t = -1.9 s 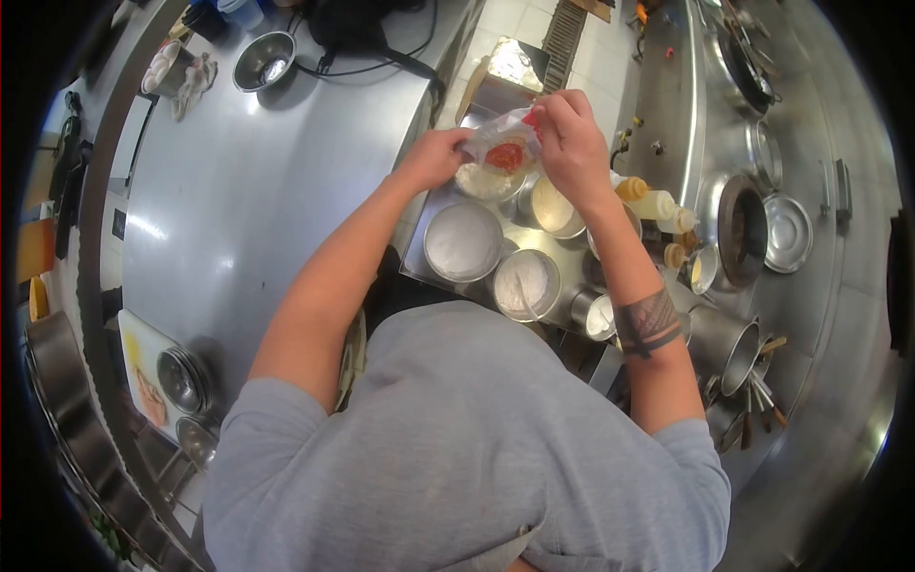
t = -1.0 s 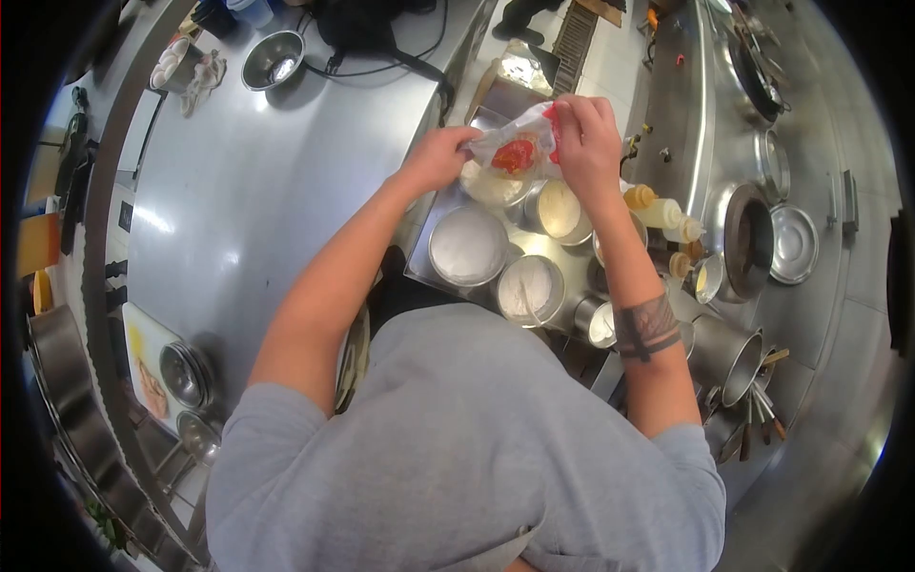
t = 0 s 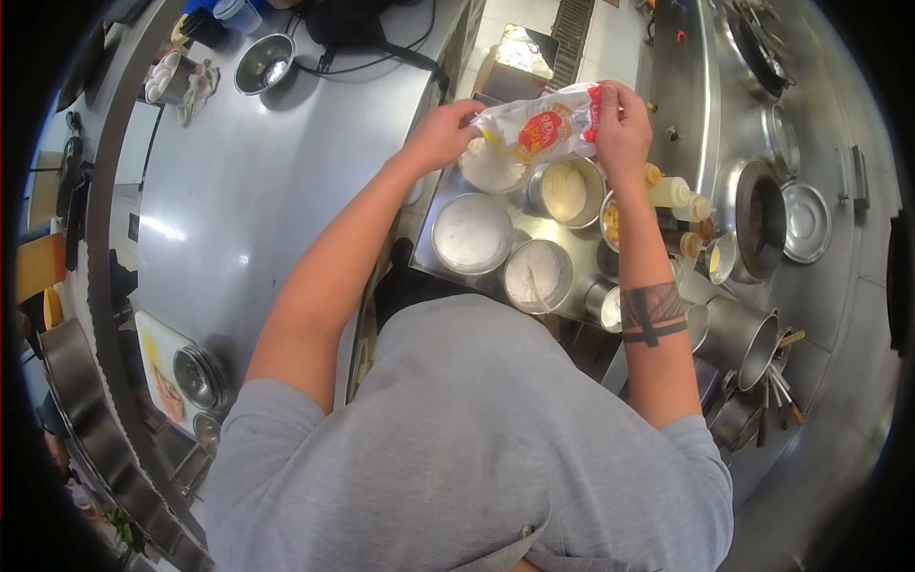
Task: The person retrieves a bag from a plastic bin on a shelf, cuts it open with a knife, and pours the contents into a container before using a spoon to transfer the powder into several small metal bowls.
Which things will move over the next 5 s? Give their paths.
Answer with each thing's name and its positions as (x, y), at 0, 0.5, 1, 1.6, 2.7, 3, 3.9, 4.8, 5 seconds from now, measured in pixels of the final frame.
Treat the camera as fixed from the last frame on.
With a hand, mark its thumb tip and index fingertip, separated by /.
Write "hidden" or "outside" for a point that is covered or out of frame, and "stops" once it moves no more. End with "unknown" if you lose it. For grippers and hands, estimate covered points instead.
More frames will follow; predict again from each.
white and red plastic bag: (539, 126) (549, 119) (554, 124) (561, 126) (554, 127) (545, 122) (529, 111) (538, 109) (542, 116)
left hand: (477, 130)/(483, 110) (478, 121)/(484, 106) (479, 120)/(479, 101) (489, 120)/(485, 112) (471, 134)/(467, 130) (465, 130)/(460, 125) (453, 117)/(448, 110) (460, 125)/(456, 119) (468, 122)/(467, 113)
right hand: (603, 85)/(601, 82) (606, 100)/(617, 84) (621, 108)/(624, 92) (619, 113)/(632, 94) (619, 113)/(626, 90) (614, 105)/(620, 78) (596, 87)/(602, 58) (609, 89)/(608, 81) (615, 102)/(613, 94)

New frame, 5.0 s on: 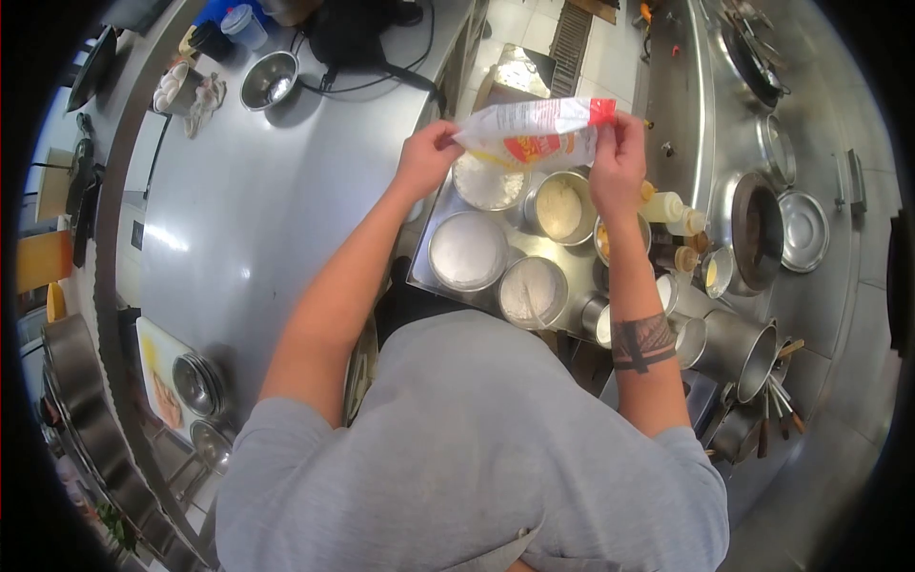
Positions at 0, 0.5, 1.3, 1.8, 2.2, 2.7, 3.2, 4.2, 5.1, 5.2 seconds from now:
white and red plastic bag: (533, 134) (537, 138) (529, 139) (526, 139) (527, 145) (515, 151) (526, 160) (396, 334) (341, 516) (342, 525)
left hand: (463, 141)/(462, 132) (460, 144)/(455, 140) (464, 155)/(461, 142) (479, 148)/(480, 136) (472, 144)/(479, 136) (471, 140)/(481, 126) (482, 146)/(494, 135) (368, 340)/(369, 351) (368, 535)/(353, 533) (367, 542)/(353, 540)
right hand: (602, 119)/(601, 111) (614, 130)/(610, 120) (599, 123)/(598, 110) (589, 122)/(587, 109) (589, 129)/(587, 114) (582, 153)/(575, 136) (592, 175)/(587, 157) (458, 390)/(460, 370) (342, 513)/(338, 510) (341, 523)/(338, 521)

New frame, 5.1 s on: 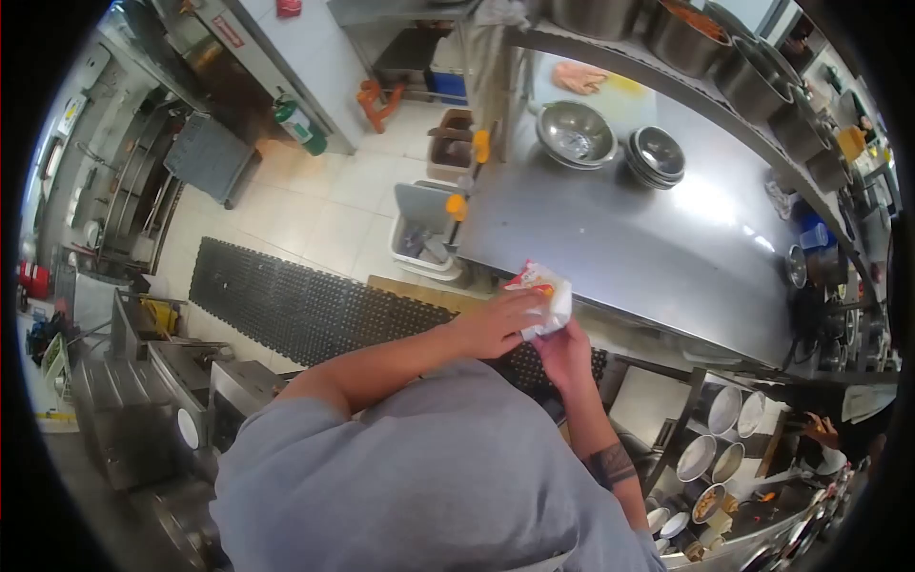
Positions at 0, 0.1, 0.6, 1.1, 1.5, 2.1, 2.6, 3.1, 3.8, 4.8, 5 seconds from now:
white and red plastic bag: (542, 299) (507, 289) (403, 224) (435, 234) hidden hidden hidden hidden hidden hidden hidden
left hand: (521, 337)/(545, 320) (487, 326)/(509, 310) (393, 244)/(397, 232) (440, 255)/(439, 253) (408, 266)/(404, 260) (512, 313)/(499, 303) (621, 297)/(613, 291) (620, 295)/(615, 290) stops
right hand: (571, 308)/(553, 296) (533, 296)/(516, 286) (458, 287)/(451, 293) (495, 362)/(497, 371) (519, 404)/(519, 409) (721, 426)/(717, 422) (744, 428)/(740, 427) (744, 428)/(741, 428) (747, 428)/(744, 429) (713, 408)/(705, 403) (717, 408)/(706, 399)

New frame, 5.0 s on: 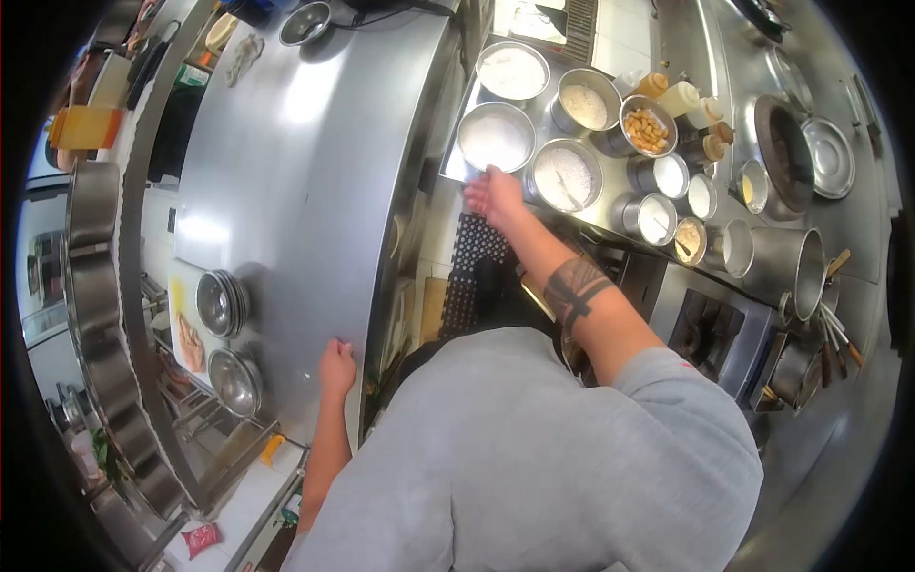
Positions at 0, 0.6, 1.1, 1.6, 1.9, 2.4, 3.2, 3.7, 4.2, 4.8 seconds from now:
left hand: (347, 341)/(343, 348) (349, 342)/(343, 347) (353, 349)/(350, 355) (361, 351)/(357, 360) (363, 350)/(355, 361) (369, 348)/(360, 358) (402, 68)/(398, 69) stops
right hand: (488, 159)/(478, 174) (470, 304)/(474, 313) (484, 377)/(485, 388) (471, 373)/(474, 382) (471, 369)/(475, 376) (479, 367)/(481, 369) (519, 1)/(517, 1) (445, 17)/(444, 16) (438, 25)/(437, 21) (505, 7)/(512, 9)

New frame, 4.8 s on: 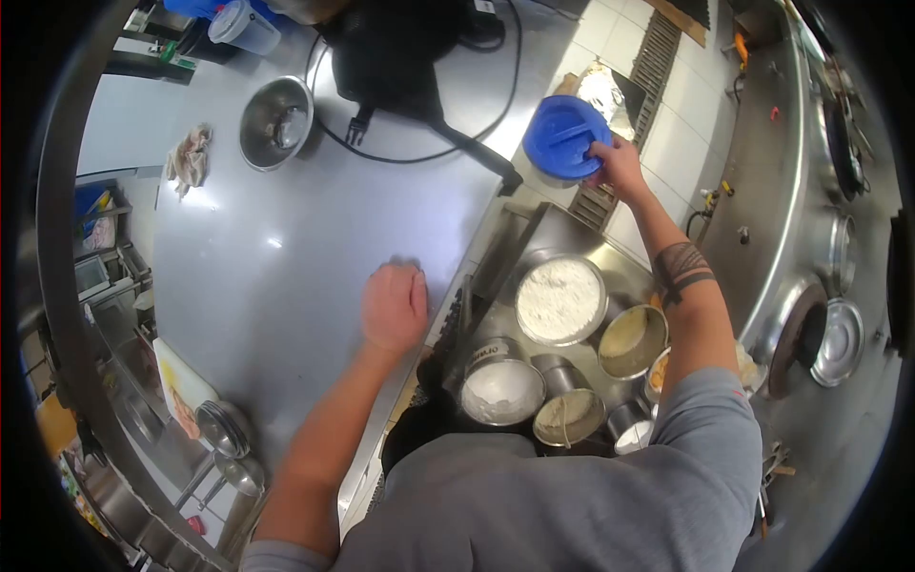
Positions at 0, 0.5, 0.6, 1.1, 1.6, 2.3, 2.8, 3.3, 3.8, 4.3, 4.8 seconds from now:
large translucent plastic container: (558, 154) (725, 235) (745, 375) (338, 539) (308, 518) (295, 451) (361, 433) (395, 419) (413, 430) (428, 433) (429, 430)
round blue lid: (566, 137) (798, 184) (879, 336) (414, 571) (315, 532) (347, 416) (354, 441) stops
white spoon: (565, 422) (565, 422) (565, 422) (565, 422) hidden hidden (561, 419) (570, 422) (579, 423) (557, 417) (533, 410)
left hand: (420, 274)/(416, 270) (417, 277)/(411, 267) (418, 299)/(443, 275) (268, 487)/(292, 479) (290, 467)/(303, 463) (252, 462)/(264, 440) (287, 444)/(320, 418) (305, 429)/(341, 400) (326, 433)/(358, 406) (349, 441)/(379, 409) (351, 434)/(379, 405)
right hand: (590, 144)/(597, 144) (832, 264)/(818, 272) unknown

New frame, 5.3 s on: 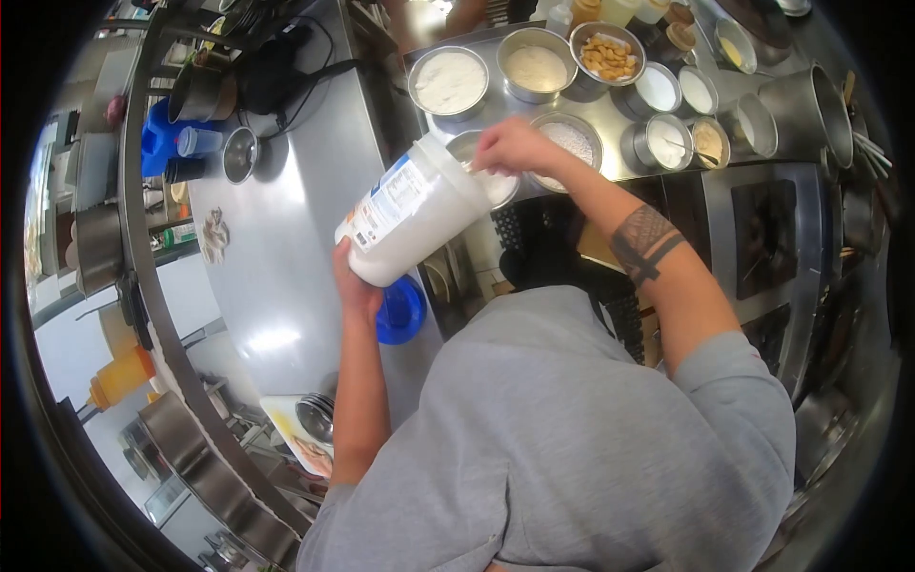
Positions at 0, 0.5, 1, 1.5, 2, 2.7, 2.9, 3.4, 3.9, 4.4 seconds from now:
large translucent plastic container: (413, 212) (422, 207) (419, 208) (424, 207) (418, 209) (413, 212) (414, 211) (413, 212) (411, 212) (395, 214)
white spoon: (473, 167) (478, 162) (483, 157) hidden hidden (482, 158) (481, 160) (480, 164) (481, 158) (482, 150)
left hand: (344, 235)/(361, 209) (351, 227)/(369, 202) (349, 229)/(367, 203) (352, 228)/(368, 202) (345, 230)/(363, 205) (344, 236)/(362, 210) (344, 236)/(362, 208) (343, 239)/(359, 211) (340, 240)/(358, 211) (323, 247)/(343, 214)
right hand: (477, 162)/(483, 161) (438, 165)/(435, 168) (485, 151)/(491, 150) (436, 171)/(435, 172) (467, 156)/(471, 155) (501, 146)/(509, 143) (462, 166)/(469, 165) (493, 155)/(502, 151) (446, 173)/(454, 169) (516, 134)/(526, 135)

